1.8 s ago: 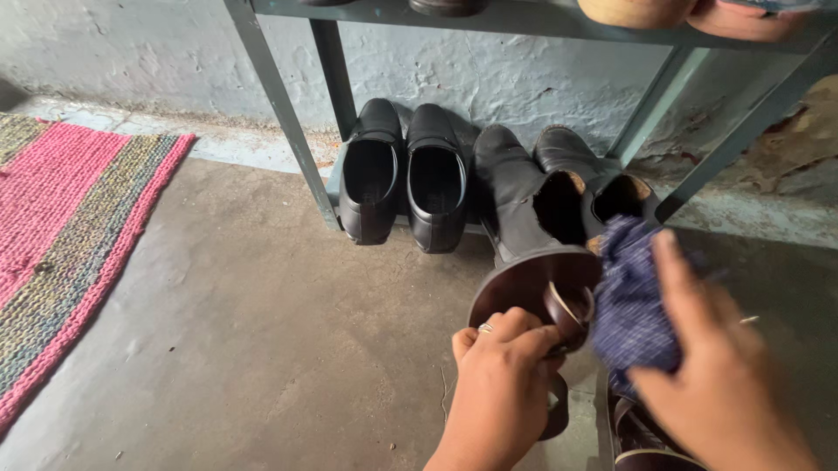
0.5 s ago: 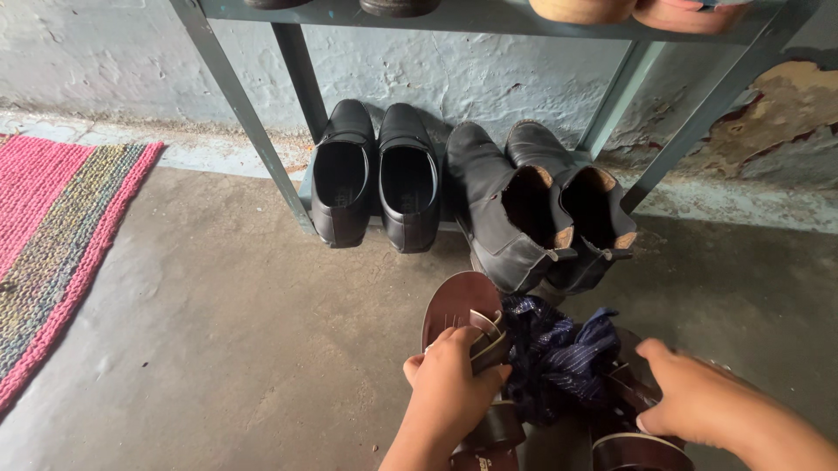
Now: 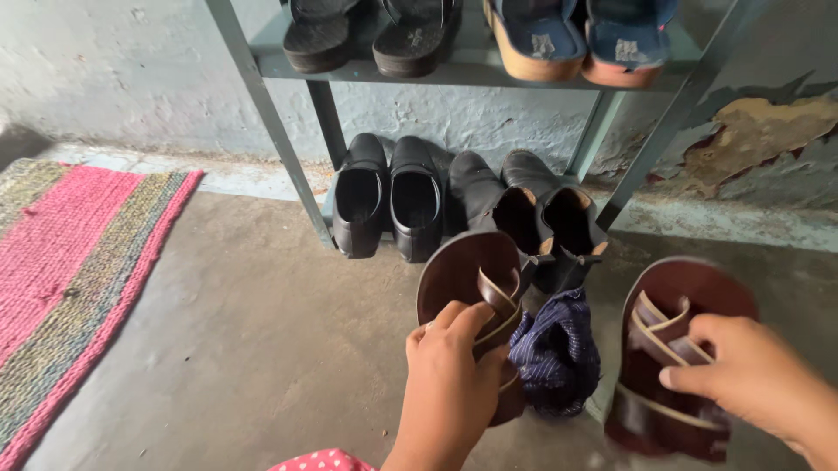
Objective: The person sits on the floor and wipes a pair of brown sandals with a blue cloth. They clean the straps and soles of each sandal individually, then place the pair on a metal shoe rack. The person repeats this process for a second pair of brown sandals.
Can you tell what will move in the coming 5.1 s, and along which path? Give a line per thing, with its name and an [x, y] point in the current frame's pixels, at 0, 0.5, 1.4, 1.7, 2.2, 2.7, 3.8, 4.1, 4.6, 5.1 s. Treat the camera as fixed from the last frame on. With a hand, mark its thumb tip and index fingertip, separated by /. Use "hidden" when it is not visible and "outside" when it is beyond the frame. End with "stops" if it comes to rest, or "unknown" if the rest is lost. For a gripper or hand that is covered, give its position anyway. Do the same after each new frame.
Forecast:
brown strappy sandal: [474, 314] [481, 324] [485, 350] [480, 351] [391, 313] [315, 388] [253, 360] [105, 278] hidden hidden
brown strappy sandal: [677, 356] [589, 334] [573, 337] [566, 350] [530, 338] [523, 351] [409, 336] [307, 243] hidden hidden
left hand: [500, 355]/[493, 319] [527, 433]/[496, 315] [449, 382]/[449, 366] [452, 374]/[461, 373] [398, 365]/[413, 360] [398, 377]/[361, 350] [242, 385]/[255, 393] [80, 329]/[134, 320] unknown
right hand: [668, 384]/[689, 364] [594, 417]/[590, 323] [628, 384]/[630, 369] [615, 381]/[622, 373] [603, 374]/[588, 354] [594, 379]/[587, 351] [473, 367]/[475, 337] [409, 278]/[420, 246] unknown

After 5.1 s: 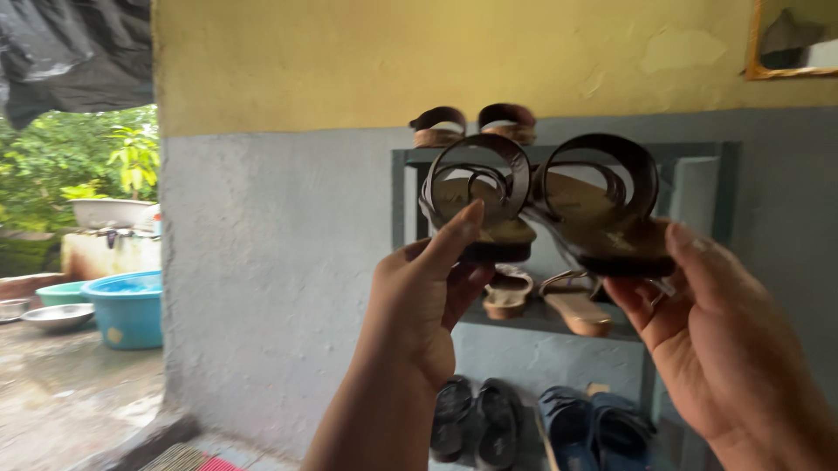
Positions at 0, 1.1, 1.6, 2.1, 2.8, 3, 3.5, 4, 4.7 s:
brown strappy sandal: [478, 203] [640, 81] [616, 67] [635, 85] [654, 74] [651, 75] [660, 74] [660, 74] hidden
brown strappy sandal: [600, 209] [729, 89] [706, 78] [722, 88] [749, 76] [745, 77] [764, 72] [764, 72] hidden
left hand: [468, 213]/[473, 236] [650, 54]/[581, 96] [620, 95]/[632, 90] [610, 108]/[622, 91] [619, 109]/[626, 87] [621, 109]/[625, 87] [638, 136]/[633, 62] [607, 248]/[592, 182] [592, 454]/[547, 389]
right hand: [685, 227]/[645, 233] [790, 70]/[772, 106] [729, 102]/[745, 74] [745, 113]/[757, 88] [783, 103]/[781, 83] [781, 105]/[777, 83] [783, 138]/[788, 93] [724, 212]/[735, 172] [723, 461]/[736, 395]

